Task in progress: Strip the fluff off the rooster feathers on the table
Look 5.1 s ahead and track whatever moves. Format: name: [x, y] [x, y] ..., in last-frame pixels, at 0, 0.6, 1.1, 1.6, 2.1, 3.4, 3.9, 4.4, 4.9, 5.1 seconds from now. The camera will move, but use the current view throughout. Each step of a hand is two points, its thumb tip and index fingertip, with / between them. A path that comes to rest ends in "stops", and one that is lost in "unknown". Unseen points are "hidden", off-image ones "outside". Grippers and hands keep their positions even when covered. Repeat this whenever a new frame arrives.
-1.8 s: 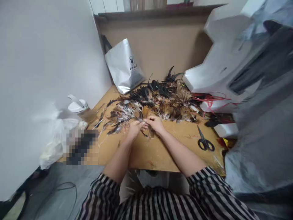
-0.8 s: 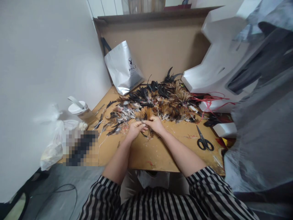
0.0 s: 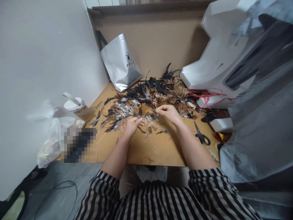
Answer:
bunch of brown and dark feathers: hidden hidden [150, 115] [145, 116] [144, 119] [142, 116] [142, 118] [145, 118] [147, 113] [142, 112]
left hand: [143, 119]/[144, 121] [143, 119]/[143, 122] [141, 118]/[143, 119] [137, 115]/[139, 116] [141, 118]/[142, 119] [143, 120]/[142, 124] [145, 128]/[144, 131] [148, 127]/[146, 132] [144, 119]/[145, 123] [140, 117]/[141, 120]
right hand: [157, 111]/[156, 112] [176, 130]/[177, 133] [154, 116]/[155, 116] [148, 116]/[149, 116] [146, 120]/[147, 121] [147, 119]/[147, 121] [143, 126]/[143, 127] [146, 120]/[146, 122] [147, 117]/[147, 119] [143, 120]/[142, 122]

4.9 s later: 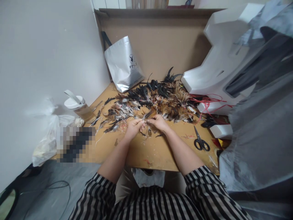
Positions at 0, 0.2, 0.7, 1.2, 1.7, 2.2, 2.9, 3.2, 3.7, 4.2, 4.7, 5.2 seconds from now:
left hand: [144, 121]/[145, 125] [140, 119]/[141, 122] [146, 128]/[146, 131] [142, 121]/[142, 125] [141, 121]/[142, 124] [141, 122]/[143, 124] [145, 126]/[144, 128] [143, 122]/[144, 123] [142, 121]/[145, 122] [145, 124]/[144, 123] stops
right hand: [147, 120]/[147, 121] [143, 122]/[142, 124] [146, 122]/[146, 124] [145, 120]/[145, 122] [143, 122]/[142, 125] [142, 121]/[142, 123] [147, 119]/[147, 120] [146, 121]/[146, 122] [146, 122]/[145, 122] [146, 122]/[146, 124] [148, 121]/[145, 119] [147, 123]/[147, 125]

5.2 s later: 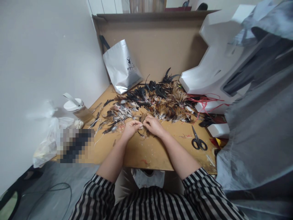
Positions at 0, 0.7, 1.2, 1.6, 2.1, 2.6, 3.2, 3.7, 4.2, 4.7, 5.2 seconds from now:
right hand: [144, 123]/[144, 126] [144, 122]/[143, 124] [144, 123]/[140, 120] [141, 123]/[140, 120] [144, 121]/[142, 122] [149, 119]/[147, 120] [145, 118]/[146, 125] [144, 119]/[144, 120] [144, 120]/[144, 120] [145, 122]/[146, 124] [143, 122]/[144, 123]

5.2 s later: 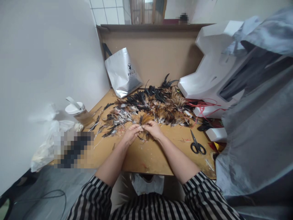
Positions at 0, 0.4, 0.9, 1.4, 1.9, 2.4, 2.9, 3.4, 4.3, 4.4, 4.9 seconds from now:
bunch of brown and dark feathers: [144, 120] [145, 119] [146, 119] [146, 120] [157, 118] [160, 115] [160, 115] hidden hidden hidden hidden
left hand: [141, 128]/[141, 128] [143, 128]/[142, 127] [144, 128]/[143, 127] [143, 128]/[144, 127] [142, 126]/[142, 125] [143, 127]/[143, 127] [143, 127]/[144, 127] [141, 126]/[142, 126] [136, 123]/[137, 123] [137, 123]/[137, 124] [137, 125]/[138, 125]

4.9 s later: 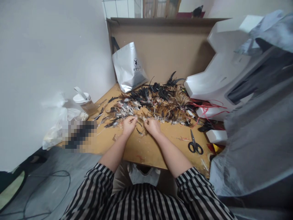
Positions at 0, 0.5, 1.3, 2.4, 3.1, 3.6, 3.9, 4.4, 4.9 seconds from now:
left hand: [138, 119]/[138, 120] [145, 119]/[143, 122] [140, 118]/[142, 121] [142, 120]/[144, 119] [137, 117]/[138, 118] [139, 118]/[139, 118] [140, 118]/[140, 118] stops

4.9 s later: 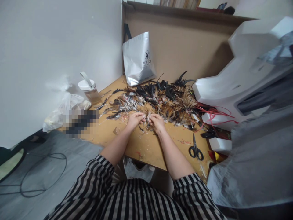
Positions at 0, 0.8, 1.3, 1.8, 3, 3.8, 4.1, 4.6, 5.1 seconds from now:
bunch of tan feathers with white fluff: [147, 115] [147, 114] [148, 114] [148, 114] [142, 111] [146, 113] stops

